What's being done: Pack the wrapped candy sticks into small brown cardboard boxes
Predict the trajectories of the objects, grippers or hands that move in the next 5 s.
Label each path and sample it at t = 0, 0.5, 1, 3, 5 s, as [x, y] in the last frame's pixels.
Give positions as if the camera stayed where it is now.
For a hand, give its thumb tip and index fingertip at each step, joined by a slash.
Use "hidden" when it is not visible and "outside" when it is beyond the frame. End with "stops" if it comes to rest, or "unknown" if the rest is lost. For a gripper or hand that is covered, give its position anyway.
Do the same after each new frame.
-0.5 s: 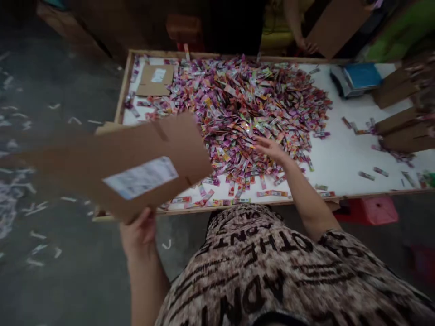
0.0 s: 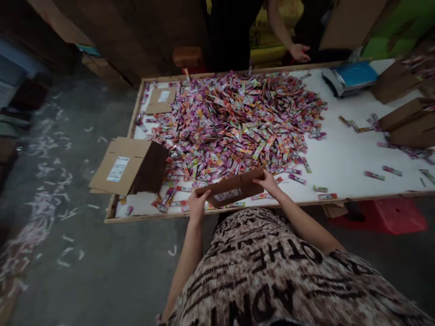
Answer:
small brown cardboard box with white label: [230, 188] [222, 187] [218, 196] [234, 178] [228, 161]
left hand: [210, 191]/[206, 189] [207, 188]/[200, 176] [208, 195]/[207, 192] [230, 187]/[224, 187] [210, 146]/[200, 134]
right hand: [252, 180]/[256, 172] [236, 189]/[241, 176] [225, 187]/[225, 181] [257, 159]/[259, 160] [238, 146]/[239, 142]

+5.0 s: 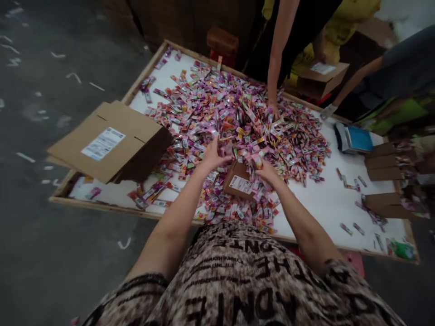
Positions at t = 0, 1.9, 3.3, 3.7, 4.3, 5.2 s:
small brown cardboard box with white label: [240, 181] [242, 193] hidden hidden hidden hidden
small brown cardboard box with white label: [105, 142] [105, 142] [105, 142] [106, 143] [105, 130] [265, 205]
left hand: [230, 161]/[222, 143] [236, 186]/[231, 169] [226, 194]/[223, 199] [107, 172]/[92, 181] [129, 175]/[116, 166] [260, 197]/[254, 186]
right hand: [256, 172]/[257, 167] [250, 196]/[246, 181] unknown

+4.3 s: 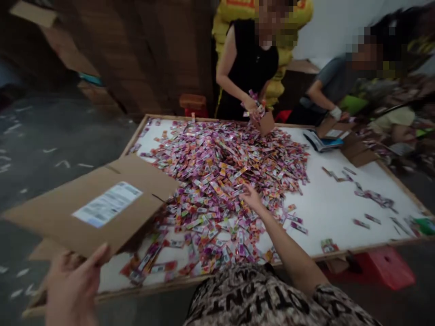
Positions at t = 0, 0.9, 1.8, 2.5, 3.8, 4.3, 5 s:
small brown cardboard box with white label: [99, 206] [272, 228] [259, 233] [259, 245] [237, 220] [252, 221] [248, 221]
left hand: [124, 246]/[110, 240] [260, 222]/[253, 212] [254, 238]/[237, 221] [258, 246]/[260, 244] [239, 226]/[232, 227] [253, 232]/[247, 229] [247, 226]/[237, 210]
right hand: [240, 196]/[244, 185] [286, 223]/[282, 217] unknown

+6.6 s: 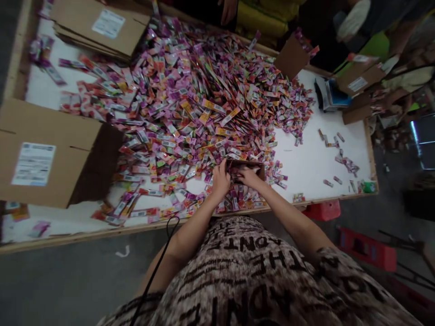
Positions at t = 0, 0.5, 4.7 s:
small brown cardboard box with white label: [41, 156] [41, 156] [258, 188]
left hand: [226, 173]/[224, 159] [214, 167]/[217, 169] [246, 187]/[240, 177]
right hand: [239, 177]/[239, 175] [247, 192]/[237, 182] [259, 187]/[263, 178]

